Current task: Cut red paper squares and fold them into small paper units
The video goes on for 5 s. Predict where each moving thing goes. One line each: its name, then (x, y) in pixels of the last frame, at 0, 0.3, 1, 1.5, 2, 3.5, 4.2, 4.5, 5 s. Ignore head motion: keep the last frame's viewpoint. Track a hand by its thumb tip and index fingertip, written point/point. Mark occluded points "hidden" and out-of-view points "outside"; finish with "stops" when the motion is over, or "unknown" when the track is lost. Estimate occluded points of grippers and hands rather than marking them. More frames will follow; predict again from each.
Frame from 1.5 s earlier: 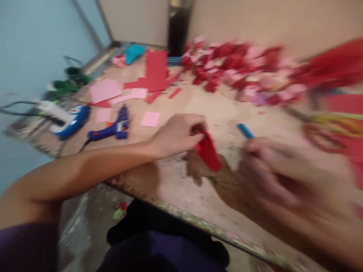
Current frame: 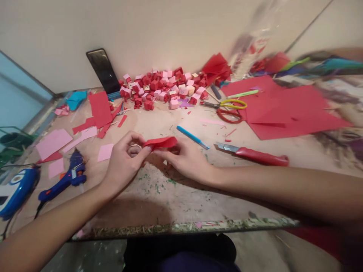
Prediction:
small red folded paper box: (161, 143) (162, 138) (165, 138) (166, 142) (163, 144) (167, 151) (161, 149) (157, 148) (157, 145)
left hand: (154, 146)/(147, 145) (158, 146)/(152, 150) (157, 146)/(150, 145) (167, 156)/(160, 154) (160, 152)/(159, 150) (161, 150)/(159, 149) (158, 147)/(157, 146) (153, 146)/(154, 144) (160, 146)/(155, 134)
right hand: (155, 151)/(155, 150) (159, 146)/(159, 146) (158, 148)/(160, 140) (164, 149)/(163, 148) (162, 147)/(160, 147) (161, 148)/(162, 151) (159, 147)/(159, 146) (160, 147)/(162, 146) (161, 146)/(163, 146)

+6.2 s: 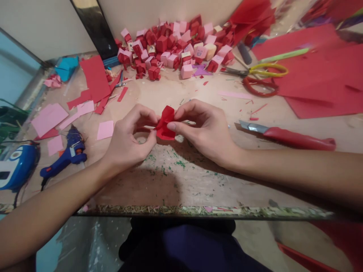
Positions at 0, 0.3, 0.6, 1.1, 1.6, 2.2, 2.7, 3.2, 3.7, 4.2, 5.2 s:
small red folded paper box: (166, 125) (166, 124) (164, 127) (161, 125) (156, 129) (159, 128) (160, 127) (159, 128) (164, 122) (161, 122) (160, 124)
left hand: (161, 132)/(157, 123) (166, 130)/(165, 117) (163, 128)/(166, 121) (164, 124)/(163, 120) (161, 124)/(161, 118) (161, 125)/(161, 117) (162, 129)/(163, 112) (163, 125)/(158, 113) (164, 124)/(160, 124) (162, 121)/(161, 123) (162, 120)/(159, 117)
right hand: (165, 123)/(175, 122) (163, 127)/(174, 123) (162, 127)/(168, 129) (165, 126)/(166, 123) (165, 126)/(165, 127) (160, 135)/(169, 129) (161, 130)/(164, 131) (162, 130)/(165, 129) (167, 122)/(169, 123) (163, 125)/(163, 122) (165, 125)/(163, 123)

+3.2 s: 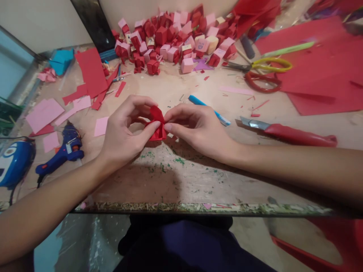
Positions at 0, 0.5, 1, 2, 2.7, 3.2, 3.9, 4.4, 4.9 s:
small red folded paper box: (158, 124) (163, 118) (160, 118) (159, 120) (160, 126) (157, 127) (155, 130) (156, 132) (159, 133)
left hand: (163, 121)/(157, 108) (163, 119)/(159, 119) (161, 117)/(160, 119) (162, 116)/(158, 113) (157, 121)/(161, 120) (153, 121)/(159, 122) (157, 126)/(160, 127) (155, 128)/(163, 129) (156, 131)/(162, 127)
right hand: (161, 126)/(164, 125) (166, 118)/(169, 118) (162, 120)/(162, 117) (164, 121)/(162, 119) (164, 122)/(162, 121) (159, 128)/(156, 122) (158, 135)/(154, 125) (159, 137)/(154, 127) (159, 137)/(155, 129)

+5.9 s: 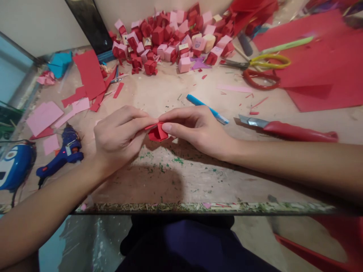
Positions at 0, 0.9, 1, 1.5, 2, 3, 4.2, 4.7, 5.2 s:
small red folded paper box: (158, 131) (162, 125) (163, 125) (161, 127) (159, 133) (159, 134) (162, 122) (161, 122) (165, 129)
left hand: (153, 124)/(163, 126) (156, 123)/(160, 124) (157, 124)/(160, 125) (161, 124)/(160, 123) (156, 125)/(157, 128) (157, 126)/(165, 128) (162, 125)/(163, 114) (159, 126)/(164, 118) (163, 131)/(168, 122)
right hand: (159, 126)/(155, 126) (162, 118)/(159, 118) (162, 119)/(158, 119) (162, 123)/(155, 122) (161, 126)/(154, 130) (156, 130)/(153, 120) (167, 117)/(160, 119) (163, 123)/(157, 123) (162, 126)/(161, 130)

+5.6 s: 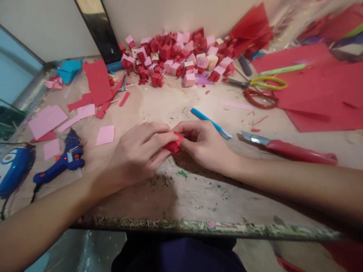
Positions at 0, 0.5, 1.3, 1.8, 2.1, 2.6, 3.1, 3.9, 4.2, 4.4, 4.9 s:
small red folded paper box: (174, 142) (165, 128) (161, 130) (167, 130) (167, 131) (165, 134) (162, 134) (159, 139) (152, 128) (148, 131) (133, 145)
pink and red paper cube: (189, 79) (189, 79) (189, 79) (193, 78) (195, 78) (185, 97) (192, 73) hidden hidden hidden hidden
red folded paper triangle: (250, 23) (250, 23) (250, 23) (250, 23) (250, 23) (250, 23) (250, 23) (250, 23) (250, 23) (250, 23) (261, 19)
left hand: (171, 145)/(179, 137) (163, 133)/(170, 121) (163, 137)/(168, 124) (164, 138)/(170, 129) (166, 138)/(171, 129) (169, 137)/(172, 131) (167, 138)/(172, 130) (166, 140)/(171, 130) (158, 131)/(165, 126) (149, 138)/(159, 133) (145, 149)/(145, 154)
right hand: (170, 139)/(170, 144) (169, 132)/(167, 117) (175, 120)/(171, 110) (180, 93)/(171, 86) (189, 80)/(186, 85) (189, 93)/(181, 86) (194, 64)/(188, 58) (241, 0)/(231, 4) outside unknown

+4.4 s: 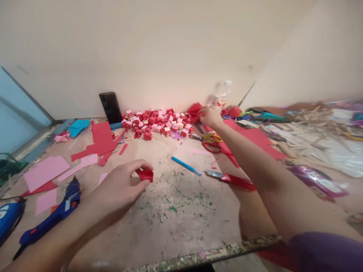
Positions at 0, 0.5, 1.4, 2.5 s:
small red folded paper box: (146, 175) (141, 185) hidden (132, 154)
red folded paper triangle: (196, 110) (197, 110) hidden (150, 162)
left hand: (145, 180)/(152, 176) (146, 188)/(145, 192) (149, 173)/(151, 162) (152, 171)/(146, 165)

